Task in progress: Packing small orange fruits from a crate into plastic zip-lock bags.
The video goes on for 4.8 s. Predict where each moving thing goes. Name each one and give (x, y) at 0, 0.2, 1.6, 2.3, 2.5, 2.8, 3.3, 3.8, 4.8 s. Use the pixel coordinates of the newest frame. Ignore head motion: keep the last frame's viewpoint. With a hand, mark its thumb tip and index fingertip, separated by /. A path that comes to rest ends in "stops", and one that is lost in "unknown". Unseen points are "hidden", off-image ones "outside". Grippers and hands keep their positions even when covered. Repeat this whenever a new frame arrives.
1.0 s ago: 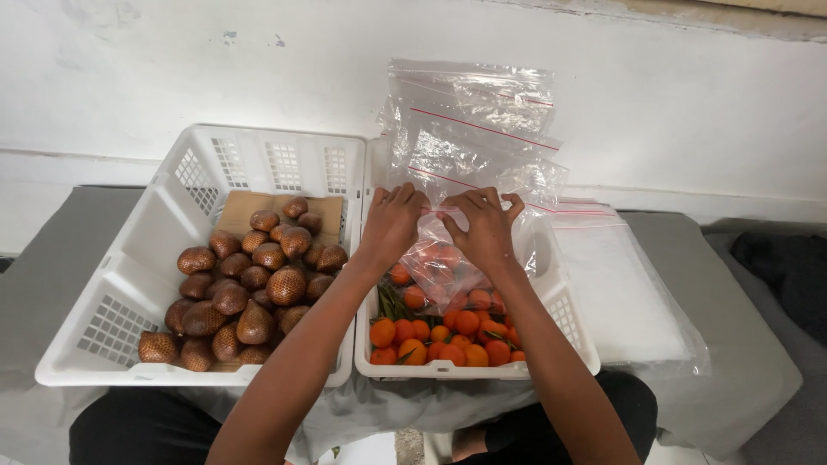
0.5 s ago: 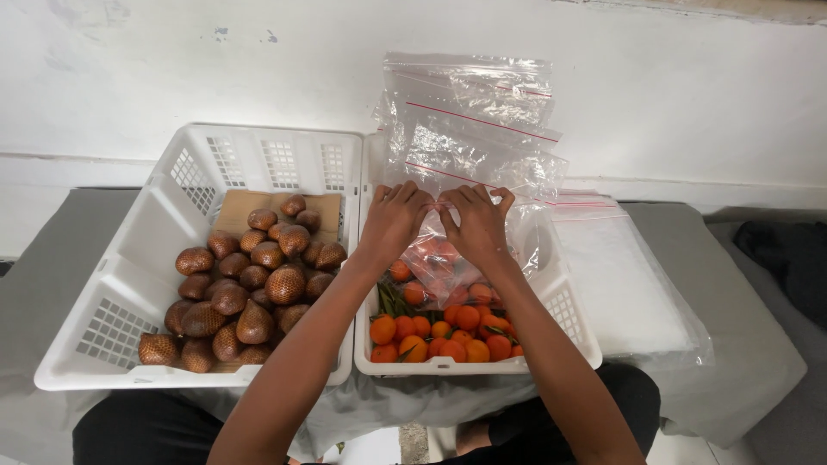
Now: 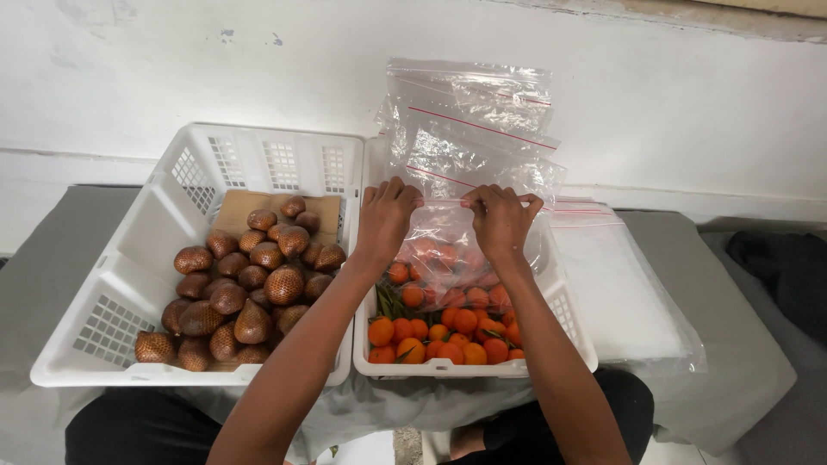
right hand: (471, 202)/(468, 202) (463, 203)/(462, 201) (461, 200)/(459, 199) (446, 205)/(444, 201) (439, 211)/(437, 204) (435, 206)/(435, 204) (442, 205)/(448, 205) (475, 212)/(480, 214) (555, 226)/(561, 229)

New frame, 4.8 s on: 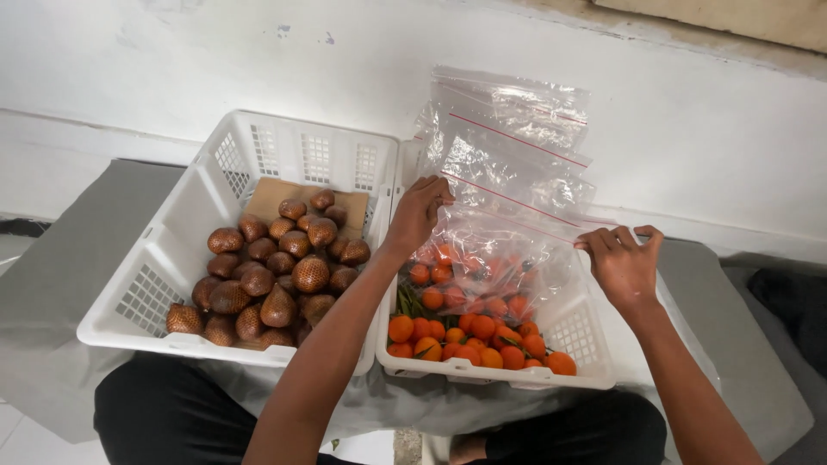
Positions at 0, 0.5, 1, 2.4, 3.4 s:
clear zip-lock bag of small oranges: (491, 256) (487, 255) (484, 248) (473, 259) (474, 259)
left hand: (439, 197)/(446, 204) (410, 193)/(426, 194) (402, 183)/(403, 188) (494, 237)/(494, 231) (501, 239)/(494, 240)
right hand: (582, 238)/(587, 241) (625, 246)/(621, 258) (646, 280)/(655, 286) (497, 228)/(502, 224) (564, 220)/(562, 227)

